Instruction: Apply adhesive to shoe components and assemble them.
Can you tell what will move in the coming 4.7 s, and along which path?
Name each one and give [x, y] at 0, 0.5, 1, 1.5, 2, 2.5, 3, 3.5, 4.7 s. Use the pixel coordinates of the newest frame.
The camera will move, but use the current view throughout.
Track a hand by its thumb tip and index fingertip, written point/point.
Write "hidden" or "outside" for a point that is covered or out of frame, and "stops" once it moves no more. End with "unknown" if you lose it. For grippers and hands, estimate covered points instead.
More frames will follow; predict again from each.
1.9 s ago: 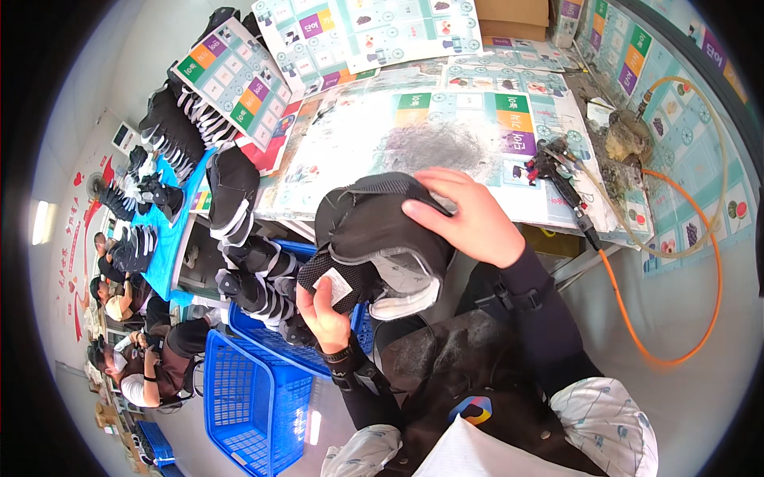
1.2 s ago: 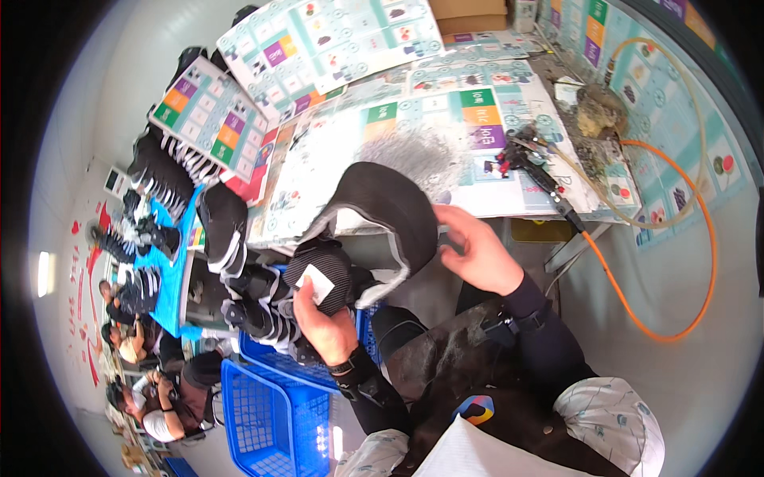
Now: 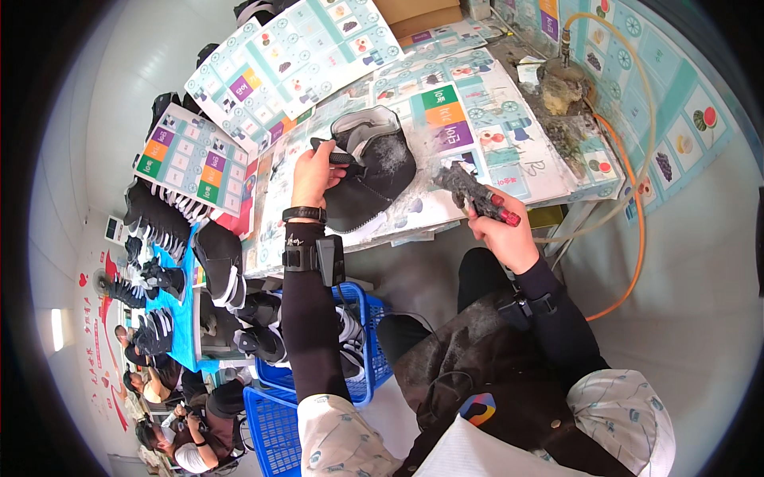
black shoe upper with grey lining: [369, 167] [361, 142] [379, 161] [362, 154] [363, 168] [360, 157] [360, 169] [357, 168] [318, 374]
black and red glue spray gun: [475, 194] [493, 205] [470, 245] [496, 217] [452, 255] [483, 211] [469, 218] [449, 245] [477, 133]
left hand: [330, 140]/[333, 154] [308, 121]/[306, 122] [345, 126]/[344, 122] [329, 117]/[328, 105] [338, 134]/[336, 122] [332, 127]/[340, 116] [332, 146]/[339, 134] [329, 146]/[335, 133] [301, 397]/[304, 399]
right hand: [474, 221]/[467, 204] [492, 232]/[486, 211] [475, 262]/[475, 246] [495, 237]/[489, 218] [459, 270]/[459, 258] [481, 236]/[476, 222] [468, 245]/[466, 232] [462, 269]/[453, 252] [290, 427]/[272, 358]

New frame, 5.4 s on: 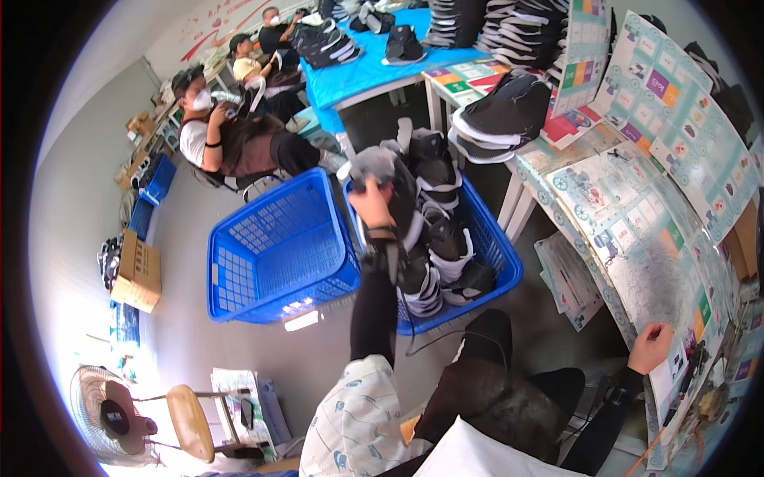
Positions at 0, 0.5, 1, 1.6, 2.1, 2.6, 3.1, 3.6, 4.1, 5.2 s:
black shoe upper with grey lining: [382, 181] [337, 52] [359, 56] stops
black shoe upper with white trim: [504, 111] [504, 111] [516, 108] [494, 110] [487, 107] [483, 95] [486, 77] [523, 35] [446, 279] [540, 345]
stack of black and white shoe uppers: [487, 143] [487, 143] [487, 143] [487, 143] [487, 143] [487, 143] [487, 143] [506, 141] hidden [410, 310]
left hand: [371, 175]/[370, 179] [351, 17]/[356, 18] [515, 98]/[500, 81] [550, 89]/[542, 84] [544, 94]/[538, 92] [544, 82]/[538, 82] [541, 74]/[540, 74] [496, 43]/[511, 30] [405, 282]/[401, 264] [413, 296]/[432, 340]
right hand: [656, 323]/[655, 334] [654, 328]/[654, 337] [651, 330]/[651, 338] [653, 328]/[652, 338] [652, 329]/[651, 339] [651, 328]/[652, 337] [652, 326]/[652, 337] [647, 329]/[648, 337] [619, 346]/[628, 342] [584, 346]/[587, 320]

